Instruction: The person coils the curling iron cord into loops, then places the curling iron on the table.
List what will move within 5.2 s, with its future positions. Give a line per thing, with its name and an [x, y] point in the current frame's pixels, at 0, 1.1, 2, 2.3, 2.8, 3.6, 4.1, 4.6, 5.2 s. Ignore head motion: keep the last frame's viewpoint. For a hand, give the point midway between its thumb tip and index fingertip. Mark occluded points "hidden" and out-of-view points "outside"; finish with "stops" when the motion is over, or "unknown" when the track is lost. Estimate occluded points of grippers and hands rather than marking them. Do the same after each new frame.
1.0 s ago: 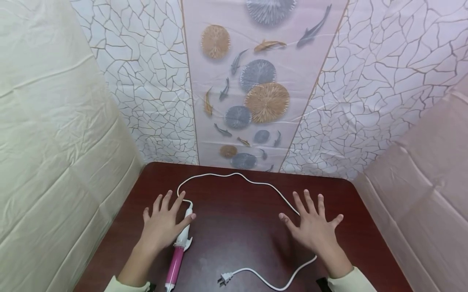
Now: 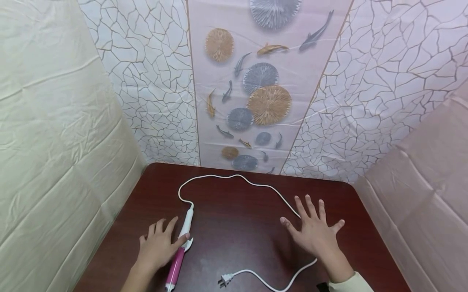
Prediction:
pink and white curling iron with cord: [181, 246] [182, 245] [179, 241] [181, 233] [184, 226] [200, 226] [205, 231] [206, 226] [206, 213]
left hand: [188, 224] [188, 243] [182, 248] [183, 237] [187, 230] [202, 228] [209, 231] [210, 225] [208, 210]

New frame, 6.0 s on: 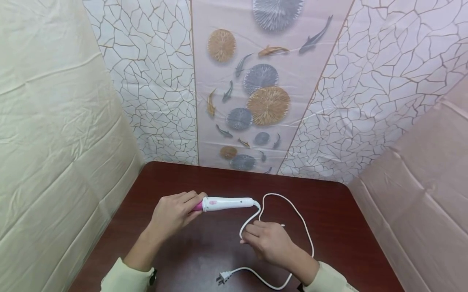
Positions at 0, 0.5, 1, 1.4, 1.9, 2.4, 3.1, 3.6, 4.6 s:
pink and white curling iron with cord: [208, 204] [210, 207] [213, 212] [214, 215] [217, 220] [219, 221] [217, 214] [216, 206] [212, 201]
left hand: [209, 203] [211, 205] [214, 210] [215, 213] [218, 216] [221, 216] [220, 207] [218, 201] [213, 200]
right hand: [247, 237] [250, 226] [259, 199] [264, 186] [270, 177] [271, 178] [272, 187] [262, 197] [258, 213]

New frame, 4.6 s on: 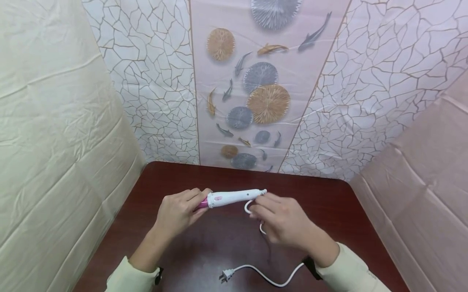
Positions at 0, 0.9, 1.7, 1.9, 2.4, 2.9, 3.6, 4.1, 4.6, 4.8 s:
pink and white curling iron with cord: [214, 200] [217, 208] [219, 214] [218, 212] [212, 203] [212, 197] [216, 199] [219, 207] [219, 210] [220, 214]
left hand: [214, 198] [218, 205] [221, 209] [220, 207] [214, 199] [214, 193] [216, 199] [219, 205] [219, 207] [220, 209]
right hand: [259, 211] [270, 180] [271, 176] [270, 177] [272, 196] [266, 213] [273, 214] [275, 190] [273, 184] [273, 180]

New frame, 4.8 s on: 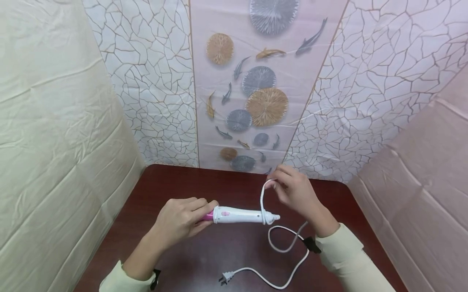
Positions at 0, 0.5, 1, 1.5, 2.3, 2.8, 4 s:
pink and white curling iron with cord: [219, 215] [220, 211] [217, 203] [216, 198] [218, 201] [218, 207] [223, 212]
left hand: [220, 210] [221, 206] [218, 199] [217, 197] [218, 201] [219, 205] [224, 209]
right hand: [272, 181] [277, 181] [275, 204] [265, 221] [274, 203] [270, 185] [270, 177]

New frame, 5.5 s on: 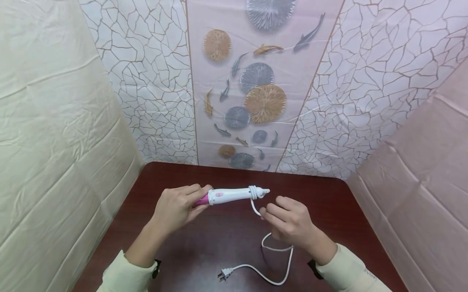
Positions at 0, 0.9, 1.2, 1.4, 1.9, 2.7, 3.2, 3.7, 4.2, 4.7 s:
pink and white curling iron with cord: [214, 196] [219, 205] [220, 210] [222, 210] [224, 214] [221, 209] [219, 205] [216, 202] [216, 203] [216, 206]
left hand: [215, 197] [221, 204] [220, 209] [223, 210] [224, 212] [222, 205] [219, 202] [217, 200] [216, 202] [217, 205]
right hand: [269, 209] [272, 183] [280, 174] [278, 171] [270, 168] [267, 185] [270, 203] [264, 216] [268, 209] [260, 199]

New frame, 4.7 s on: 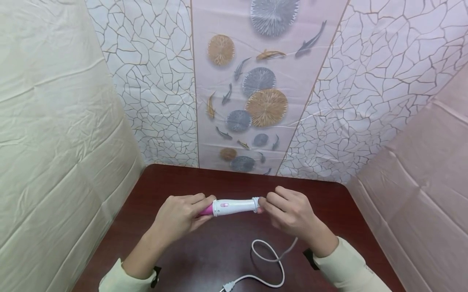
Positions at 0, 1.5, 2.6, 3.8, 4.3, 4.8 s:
pink and white curling iron with cord: [219, 208] [227, 217] [221, 204] [221, 203] [225, 213] [228, 215]
left hand: [219, 207] [227, 213] [220, 202] [220, 204] [224, 211] [227, 213]
right hand: [263, 201] [278, 170] [264, 215] [269, 204] [270, 191] [277, 176]

